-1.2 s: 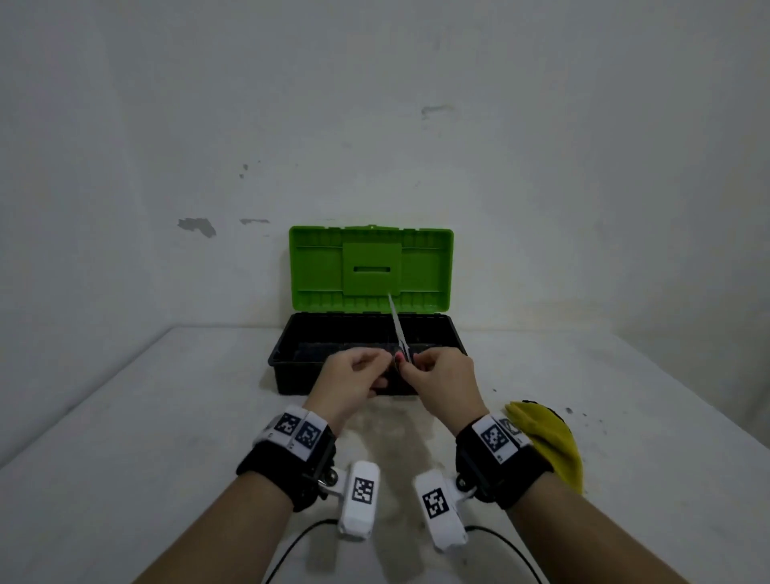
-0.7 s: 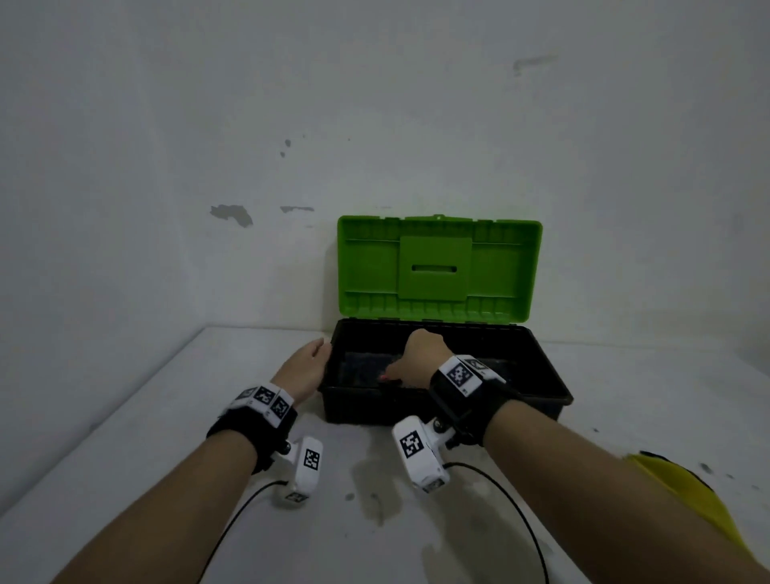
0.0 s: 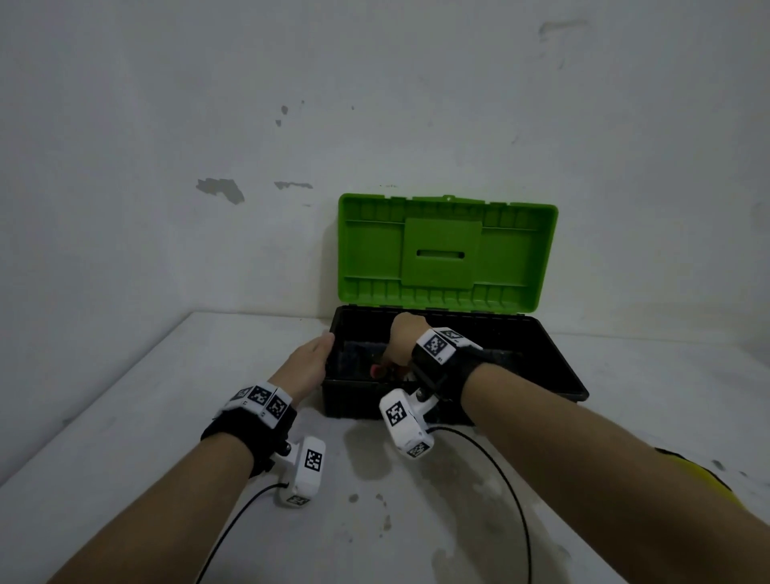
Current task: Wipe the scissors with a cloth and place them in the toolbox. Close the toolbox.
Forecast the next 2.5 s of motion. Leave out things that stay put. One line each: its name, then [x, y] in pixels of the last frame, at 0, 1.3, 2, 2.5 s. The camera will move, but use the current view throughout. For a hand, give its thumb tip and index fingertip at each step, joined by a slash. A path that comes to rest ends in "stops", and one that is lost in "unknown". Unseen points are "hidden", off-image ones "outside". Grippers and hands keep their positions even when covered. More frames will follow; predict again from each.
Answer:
red-handled scissors: [379, 368] [358, 376] hidden hidden
green toolbox lid: [443, 254] [444, 254] [456, 276] [454, 332]
left hand: [331, 332]/[347, 344] [362, 214]/[339, 222] [322, 251]/[331, 262] [326, 344]/[320, 336]
right hand: [383, 357]/[399, 355] [539, 232]/[557, 241] [606, 260]/[574, 275] [576, 357]/[569, 350]

